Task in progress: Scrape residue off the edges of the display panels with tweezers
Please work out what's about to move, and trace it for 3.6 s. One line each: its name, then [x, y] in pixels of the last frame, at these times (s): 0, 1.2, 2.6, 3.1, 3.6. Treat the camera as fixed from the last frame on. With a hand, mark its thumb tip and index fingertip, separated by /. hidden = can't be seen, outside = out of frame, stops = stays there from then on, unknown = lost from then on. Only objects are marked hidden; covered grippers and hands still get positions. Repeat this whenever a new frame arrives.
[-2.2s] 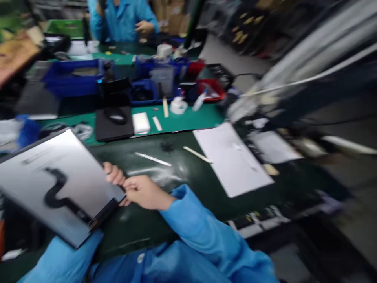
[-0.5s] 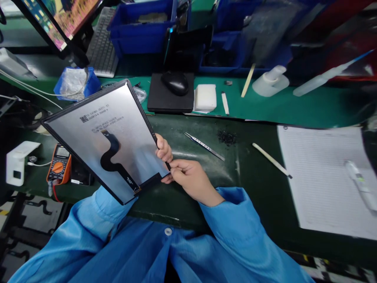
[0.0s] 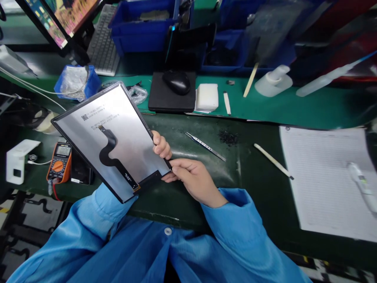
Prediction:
silver-backed display panel with black flex cable: [112, 141] [112, 137] [112, 137] [112, 141] [148, 162]
right hand: [168, 168]/[166, 168] [165, 171]/[167, 173] [168, 172]/[170, 176] [165, 177]/[169, 176] [160, 176]/[162, 169]

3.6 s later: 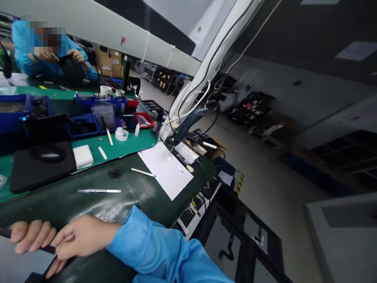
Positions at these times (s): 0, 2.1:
silver-backed display panel with black flex cable: [18, 266] outside
right hand: [44, 268]/[50, 253] [46, 253]/[48, 256]

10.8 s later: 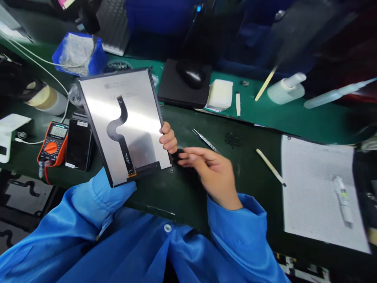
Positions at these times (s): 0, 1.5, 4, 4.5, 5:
metal tweezers: [205, 141] [183, 162] stops
left hand: [149, 112]/[162, 133] [155, 121]/[161, 127] stops
right hand: [187, 155]/[184, 151] [191, 165]/[179, 163] [190, 166]/[179, 163] [193, 164]/[183, 162] [191, 164]/[183, 161]

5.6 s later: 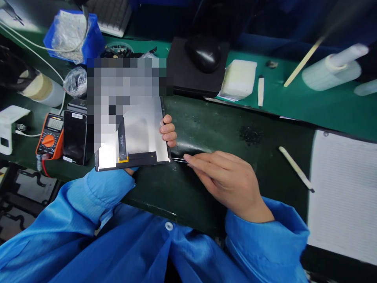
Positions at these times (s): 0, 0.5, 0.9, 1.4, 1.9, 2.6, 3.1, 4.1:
right hand: [193, 163]/[184, 158] [193, 165]/[181, 161] [192, 165]/[180, 160] [192, 165]/[182, 159] [195, 164]/[182, 161] [191, 166]/[181, 161] [190, 171]/[180, 162] [187, 169]/[178, 163]

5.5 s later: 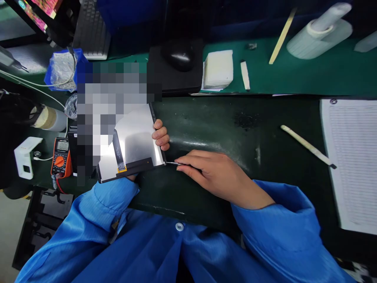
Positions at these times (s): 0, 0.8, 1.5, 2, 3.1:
silver-backed display panel with black flex cable: [121, 128] [120, 128] [120, 129] [119, 128] [115, 139]
metal tweezers: [180, 164] [183, 165] [180, 164] [181, 164] [189, 160]
left hand: [145, 123]/[152, 128] [146, 120]/[151, 129] [143, 121]/[152, 128] [143, 123]/[151, 128] [134, 118]/[145, 123]
right hand: [180, 167]/[174, 165] [181, 168]/[178, 166] [180, 167]/[174, 165] [180, 167]/[174, 163] [184, 162]/[179, 159]

